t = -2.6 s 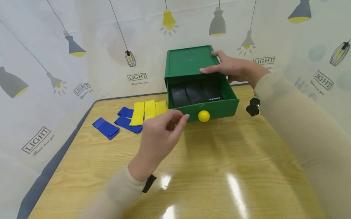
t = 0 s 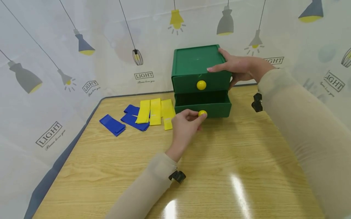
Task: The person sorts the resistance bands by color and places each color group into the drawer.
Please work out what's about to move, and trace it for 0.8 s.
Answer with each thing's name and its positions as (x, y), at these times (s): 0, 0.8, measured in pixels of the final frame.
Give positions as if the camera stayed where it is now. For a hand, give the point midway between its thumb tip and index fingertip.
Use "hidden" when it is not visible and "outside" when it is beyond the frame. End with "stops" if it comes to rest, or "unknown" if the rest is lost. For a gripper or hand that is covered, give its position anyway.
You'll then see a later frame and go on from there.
green drawer with yellow knob: (203, 109) (205, 120)
left hand: (203, 115) (204, 126)

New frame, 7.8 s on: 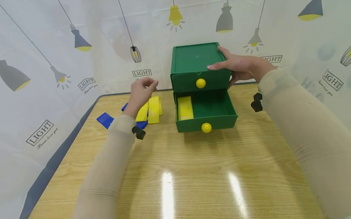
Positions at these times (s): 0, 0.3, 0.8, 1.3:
left hand: (160, 85) (154, 93) (155, 99) (154, 94)

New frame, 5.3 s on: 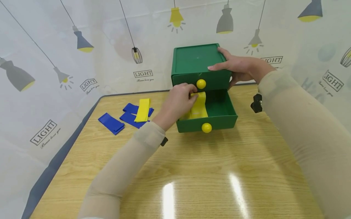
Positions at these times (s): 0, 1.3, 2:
left hand: (197, 95) (207, 129) (154, 90)

